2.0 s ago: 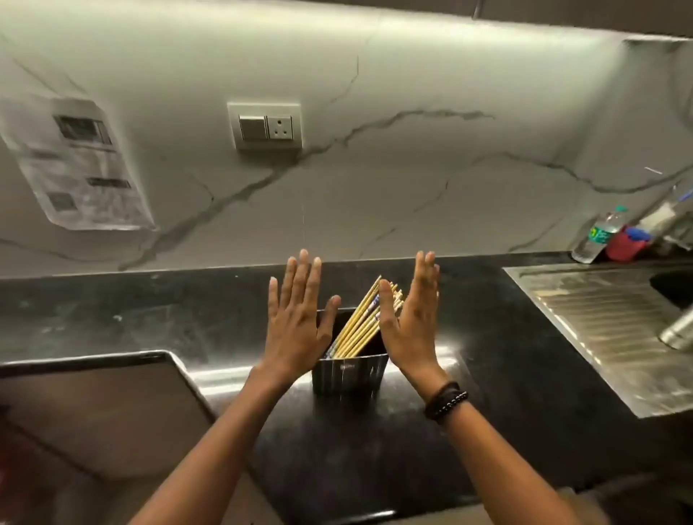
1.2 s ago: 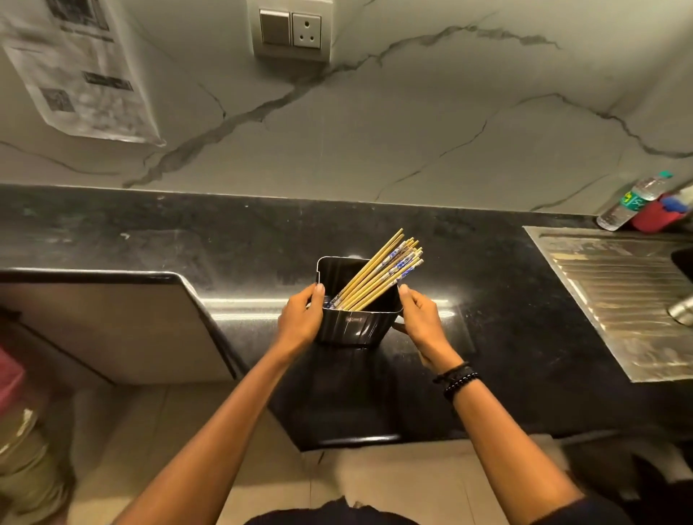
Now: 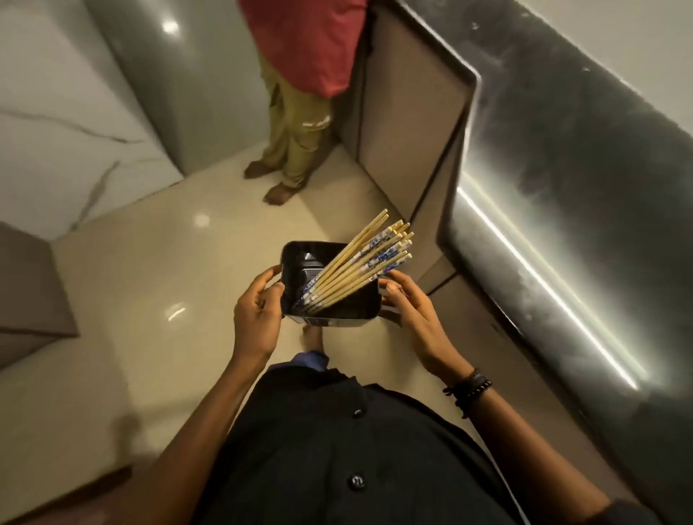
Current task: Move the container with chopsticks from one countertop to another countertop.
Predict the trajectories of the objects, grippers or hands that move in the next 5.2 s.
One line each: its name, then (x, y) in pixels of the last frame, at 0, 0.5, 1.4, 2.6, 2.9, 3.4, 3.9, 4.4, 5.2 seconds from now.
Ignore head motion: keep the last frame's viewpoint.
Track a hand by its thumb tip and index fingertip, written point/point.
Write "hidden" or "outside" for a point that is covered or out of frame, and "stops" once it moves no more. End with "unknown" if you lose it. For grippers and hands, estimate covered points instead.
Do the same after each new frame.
black plastic chopstick container: (330, 284) (153, 381) outside outside outside outside outside hidden hidden
left hand: (275, 282)/(277, 262) (76, 430)/(73, 408) outside outside outside outside unknown
right hand: (390, 291)/(377, 273) (192, 358)/(174, 346) outside outside outside outside unknown

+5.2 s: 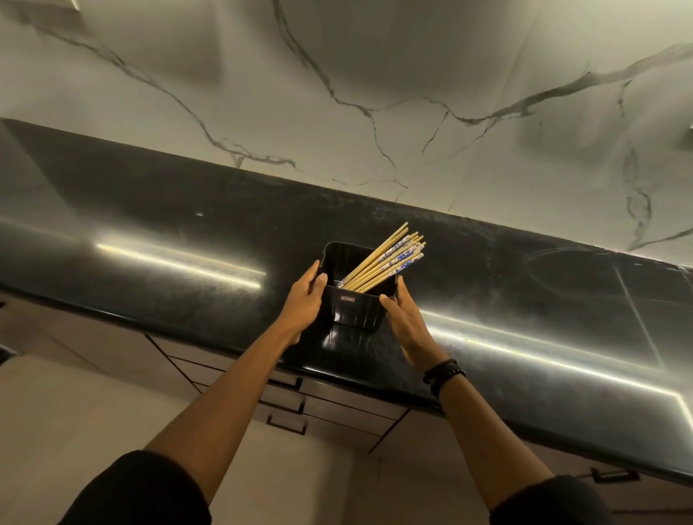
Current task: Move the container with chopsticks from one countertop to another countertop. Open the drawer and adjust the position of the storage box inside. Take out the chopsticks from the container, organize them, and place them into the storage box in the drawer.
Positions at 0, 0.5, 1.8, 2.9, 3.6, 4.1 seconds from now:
kitchen drawer with black handle: (284, 380) (284, 380) (264, 414) (261, 435) stops
left hand: (325, 275)/(316, 260) (294, 357)/(304, 334) (258, 401)/(256, 422) (228, 394)/(225, 374) (248, 371)/(247, 340) (275, 340)/(263, 345)
right hand: (378, 294)/(397, 273) (366, 365)/(373, 334) (310, 432)/(324, 403) (322, 423)/(338, 410) (345, 359)/(368, 344) (394, 273)/(411, 267)

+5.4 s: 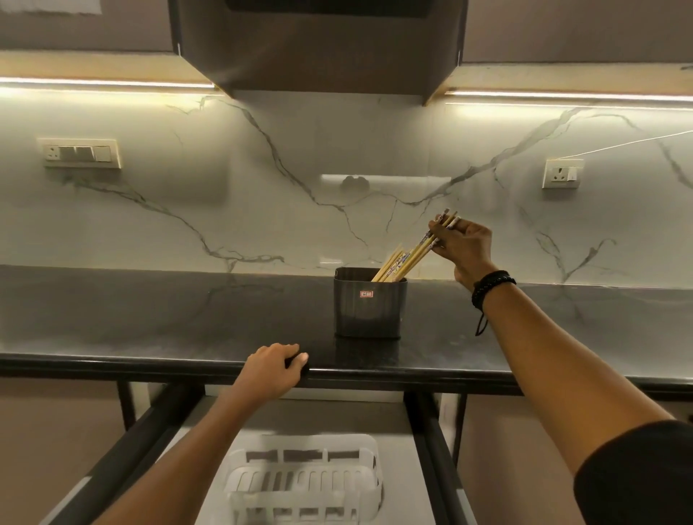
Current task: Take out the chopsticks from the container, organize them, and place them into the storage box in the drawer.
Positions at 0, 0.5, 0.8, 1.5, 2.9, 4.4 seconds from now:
bunch of blue-patterned wooden chopsticks: (417, 251) (418, 241) (388, 308) (373, 379) (342, 444) (340, 428)
left hand: (306, 351)/(303, 348) (311, 323)/(308, 310) (322, 342)/(320, 325) (315, 369)/(320, 369) (318, 373)/(318, 379) (355, 408)/(359, 418)
right hand: (432, 225)/(433, 224) (451, 212)/(456, 208) (418, 281)/(416, 278) (407, 352)/(406, 344) (357, 388)/(356, 386) (360, 378)/(356, 371)

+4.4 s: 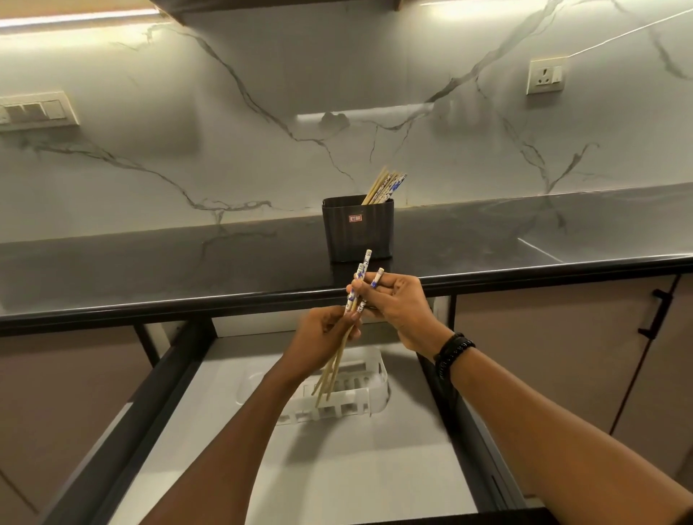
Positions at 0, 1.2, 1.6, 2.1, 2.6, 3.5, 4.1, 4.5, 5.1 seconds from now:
bunch of blue-patterned wooden chopsticks: (344, 330) (321, 290) (313, 286) (305, 289) (301, 293) stops
left hand: (355, 312)/(360, 322) (317, 282)/(329, 275) (305, 280)/(318, 277) (305, 281)/(317, 278) (306, 286)/(316, 283) (305, 286)/(317, 284) (305, 286)/(315, 283) (303, 285)/(315, 282) (284, 285)/(292, 284)
right hand: (357, 285)/(352, 281) (377, 272)/(365, 270) (396, 256)/(364, 258) (377, 267)/(355, 267) (368, 283)/(362, 277) (376, 278)/(363, 275) (380, 278)/(363, 277) (375, 282)/(360, 278) (367, 302)/(362, 294)

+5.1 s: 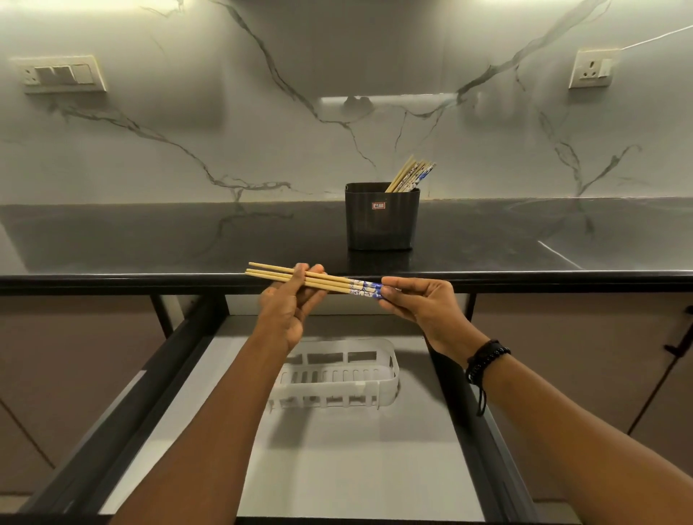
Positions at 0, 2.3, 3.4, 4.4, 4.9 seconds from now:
bunch of blue-patterned wooden chopsticks: (318, 281) (327, 379) stops
left hand: (303, 268)/(311, 267) (264, 314)/(248, 322) (336, 282)/(324, 272) stops
right hand: (387, 293)/(382, 283) (370, 343)/(371, 335) (418, 185)/(437, 178) (416, 165)/(417, 160) (426, 151)/(428, 150)

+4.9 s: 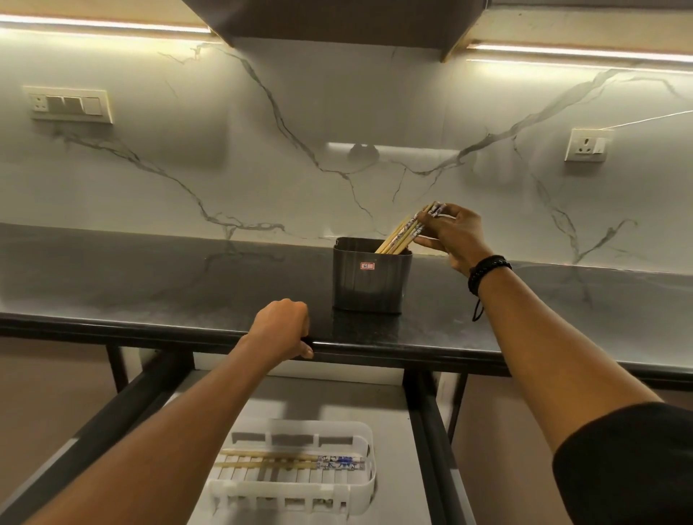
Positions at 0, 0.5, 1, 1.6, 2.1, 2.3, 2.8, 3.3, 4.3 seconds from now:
bunch of blue-patterned wooden chopsticks: (407, 235) (438, 222) (425, 256) (351, 341) (342, 352) (346, 368) (327, 380) (345, 358) (307, 345)
left hand: (315, 347)/(301, 333) (316, 344)/(307, 331) (316, 335)/(313, 328) (284, 339)/(293, 340) (267, 333)/(274, 330) (215, 323)/(219, 320) (341, 358)/(353, 335) (366, 370)/(366, 372) (298, 333)/(308, 332)
right hand: (420, 217)/(423, 215) (465, 194)/(468, 191) (480, 246)/(483, 243) (411, 343)/(410, 335) (400, 348)/(396, 338) (409, 346)/(410, 338) (369, 356)/(368, 342) (404, 340)/(407, 333) (402, 333)/(379, 327)

